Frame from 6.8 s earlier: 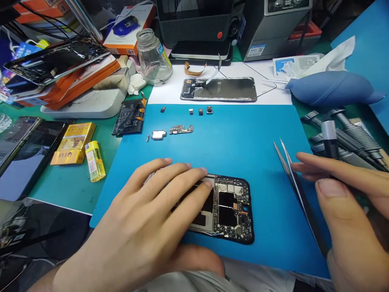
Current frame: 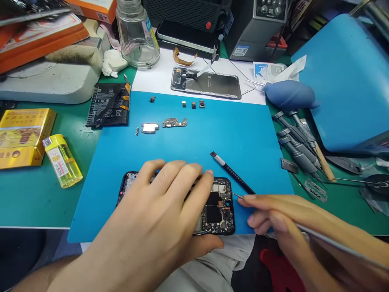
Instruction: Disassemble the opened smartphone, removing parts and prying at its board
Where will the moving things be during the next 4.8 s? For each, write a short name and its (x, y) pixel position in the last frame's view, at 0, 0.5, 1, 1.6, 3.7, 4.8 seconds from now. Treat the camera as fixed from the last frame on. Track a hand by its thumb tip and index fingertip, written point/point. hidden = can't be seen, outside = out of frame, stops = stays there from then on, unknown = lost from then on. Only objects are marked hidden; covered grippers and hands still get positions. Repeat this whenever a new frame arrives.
opened smartphone chassis: (177, 203) (179, 206) (176, 199) (180, 206) (192, 216) (190, 218)
metal tweezers: (313, 234) (324, 205) (295, 251) (327, 197) hidden (324, 213)
left hand: (229, 218)/(211, 175) (232, 227)/(212, 177) (225, 219)/(210, 171) (224, 221)/(213, 169) (243, 243)/(216, 172) (250, 245)/(220, 171)
right hand: (264, 218)/(251, 204) (290, 202)/(253, 201) (253, 234)/(245, 208) (291, 187)/(274, 192) unknown

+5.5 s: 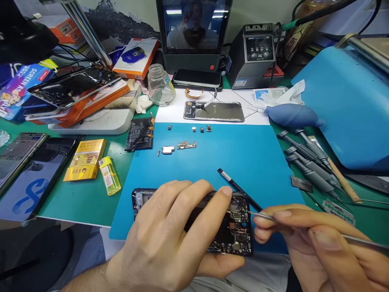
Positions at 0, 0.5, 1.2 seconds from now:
opened smartphone chassis: (194, 221) (196, 222) (203, 224)
metal tweezers: (322, 232) (320, 218) (333, 238)
left hand: (238, 240)/(224, 190) (233, 235)/(226, 193) (242, 233)/(252, 203)
right hand: (314, 222)/(277, 210) (294, 202)/(271, 210) (312, 222)/(290, 227)

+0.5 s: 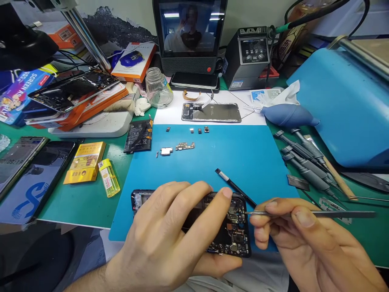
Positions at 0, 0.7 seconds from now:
metal tweezers: (311, 214) (325, 234)
left hand: (230, 234)/(222, 192) (238, 231)/(247, 201)
right hand: (288, 200)/(266, 208) (306, 219)/(285, 224)

